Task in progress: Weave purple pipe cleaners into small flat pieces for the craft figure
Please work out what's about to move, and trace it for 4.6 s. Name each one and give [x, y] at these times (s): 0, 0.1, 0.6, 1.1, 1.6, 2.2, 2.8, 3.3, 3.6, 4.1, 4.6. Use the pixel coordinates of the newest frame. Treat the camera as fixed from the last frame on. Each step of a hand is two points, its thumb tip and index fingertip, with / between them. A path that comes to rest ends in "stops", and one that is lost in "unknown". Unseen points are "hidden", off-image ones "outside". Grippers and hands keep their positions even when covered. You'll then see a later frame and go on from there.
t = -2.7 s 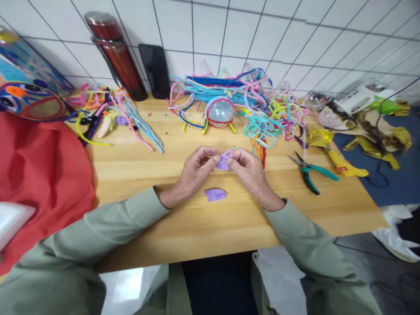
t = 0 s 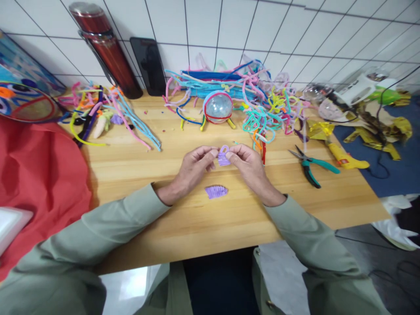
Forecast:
woven purple pipe cleaner piece: [217, 192] [217, 192] [217, 192] [217, 192] [217, 192] [217, 192] [217, 192] [220, 190] [221, 187] [216, 171] [211, 152]
left hand: [221, 152]/[219, 156] [220, 150]/[217, 157] [219, 151]/[212, 157] [219, 149]/[213, 159] [223, 158]/[218, 164] [220, 153]/[214, 165] [229, 161]/[221, 163] [227, 190]/[220, 188] [221, 188]/[219, 190] [212, 180]/[213, 184] [210, 145]/[207, 154]
right hand: [223, 153]/[226, 156] [224, 153]/[226, 156] [224, 151]/[225, 155] [221, 156]/[224, 159] [223, 152]/[225, 158] [221, 154]/[224, 158] [224, 150]/[227, 155] [230, 145]/[234, 153] [226, 149]/[231, 155] [226, 150]/[229, 154] [223, 152]/[227, 159]

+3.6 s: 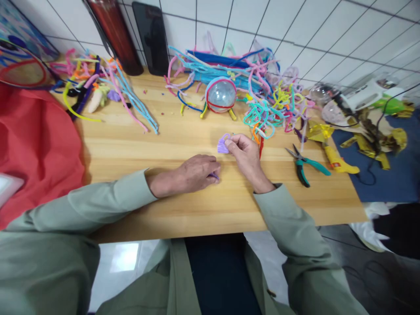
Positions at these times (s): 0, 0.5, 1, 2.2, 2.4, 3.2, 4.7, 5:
woven purple pipe cleaner piece: [224, 144] [223, 144] [219, 147] [217, 146] [216, 146] [214, 147] [218, 147] [218, 147]
woven purple pipe cleaner piece: [215, 176] [211, 159] [208, 141] [212, 139] [212, 139] [211, 142] [200, 132] [200, 133]
left hand: [214, 177]/[213, 179] [206, 168]/[207, 173] [208, 133]/[204, 142] [216, 134]/[213, 141] [217, 135]/[208, 145] [214, 138]/[206, 145] [204, 135]/[205, 128] [204, 134]/[204, 134]
right hand: [224, 139]/[228, 146] [223, 140]/[226, 145] [220, 141]/[223, 149] [216, 139]/[217, 143] [215, 141]/[217, 146] [214, 145]/[214, 148] [226, 141]/[224, 140] [238, 145]/[234, 144]

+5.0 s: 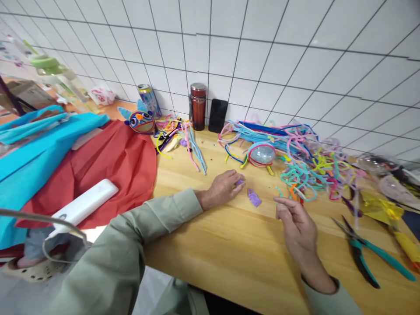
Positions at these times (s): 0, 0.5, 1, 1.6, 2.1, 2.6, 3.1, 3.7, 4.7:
woven purple pipe cleaner piece: [240, 182] [244, 180] [239, 179] [241, 179] [241, 183] [240, 180] [241, 179] [242, 177] [250, 192]
left hand: [243, 184]/[243, 183] [243, 188]/[240, 194] [247, 191]/[244, 194] [240, 180]/[240, 183] [237, 174]/[235, 179] [237, 175]/[237, 175] [240, 187]/[244, 181] [245, 173]/[243, 171] [258, 190]/[251, 192]
right hand: [279, 205]/[273, 201] [283, 205]/[272, 203] [287, 203]/[285, 202] [281, 202]/[277, 198] [266, 200]/[262, 198] [257, 199]/[255, 196] [256, 206]/[253, 203] [259, 198]/[257, 194] [250, 197]/[251, 202]

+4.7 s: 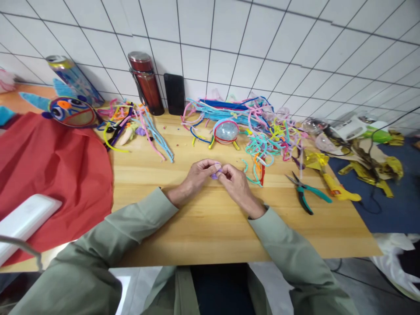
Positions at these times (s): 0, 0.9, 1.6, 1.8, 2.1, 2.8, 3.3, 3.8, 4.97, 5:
woven purple pipe cleaner piece: [217, 170] [215, 167] [206, 173] [205, 172] [202, 169] [204, 167] [202, 174] [216, 163] [219, 166] [219, 165]
left hand: [223, 166]/[219, 169] [216, 160]/[215, 162] [212, 175]/[204, 169] [205, 172]/[202, 168] [200, 165]/[197, 163] [203, 169]/[204, 171] [202, 171]/[203, 171] [215, 160]/[209, 160] [220, 167]/[219, 165] [220, 168]/[220, 164]
right hand: [219, 174]/[220, 178] [221, 171]/[221, 170] [223, 170]/[222, 171] [223, 171]/[222, 172] [223, 170]/[222, 171] [223, 171]/[222, 172] [221, 173]/[219, 172] [220, 168]/[220, 168] [223, 166]/[222, 171] [223, 165]/[222, 170]

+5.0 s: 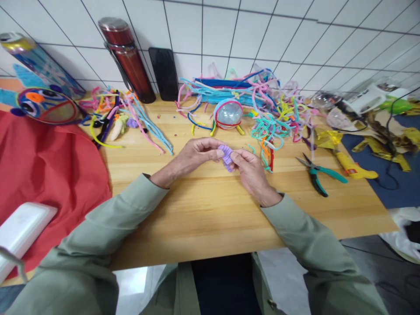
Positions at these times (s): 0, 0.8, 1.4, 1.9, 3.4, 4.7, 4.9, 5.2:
woven purple pipe cleaner piece: [225, 153] [224, 152] [227, 154] [224, 156] hidden [207, 150] stops
left hand: [227, 156]/[225, 152] [226, 156]/[222, 157] [228, 154]/[224, 155] [224, 152]/[221, 150] [216, 159]/[216, 159] [226, 164]/[220, 170] [227, 164]/[219, 170] [227, 166]/[223, 169]
right hand: [229, 153]/[228, 159] [229, 154]/[228, 158] [230, 153]/[230, 156] [228, 154]/[227, 155] [226, 168]/[226, 159] [228, 159]/[228, 162] stops

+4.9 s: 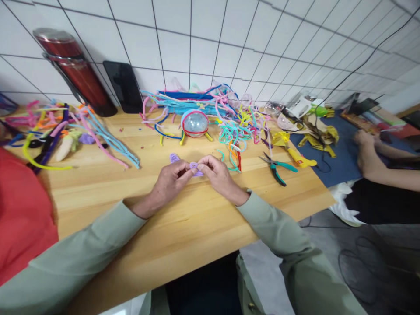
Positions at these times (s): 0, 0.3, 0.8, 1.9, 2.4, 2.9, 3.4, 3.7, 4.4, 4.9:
woven purple pipe cleaner piece: [196, 169] [198, 167] [204, 173] [202, 180] [203, 180] stops
light purple pipe cleaner: hidden hidden hidden hidden [252, 120] [250, 123] [273, 105] [271, 103] hidden hidden
tangle of colorful pipe cleaners: [238, 130] [238, 130] [238, 130] [238, 130] [238, 129] [240, 128] [246, 123] [249, 123] [240, 132] [237, 128]
left hand: [197, 170]/[191, 178] [198, 172]/[195, 176] [203, 176]/[201, 181] [199, 179]/[198, 183] [198, 176]/[201, 178] [242, 144]/[241, 138] [240, 142]/[238, 136] [241, 130]/[242, 128] [226, 149]/[230, 149] [233, 151]/[234, 148]
right hand: [198, 165]/[199, 168] [199, 164]/[200, 168] [201, 164]/[197, 166] [243, 134]/[239, 135] [251, 122]/[249, 124] [250, 123]/[249, 126] [276, 99]/[278, 107] [274, 98]/[276, 103] [245, 135]/[238, 137] [245, 133]/[243, 136]

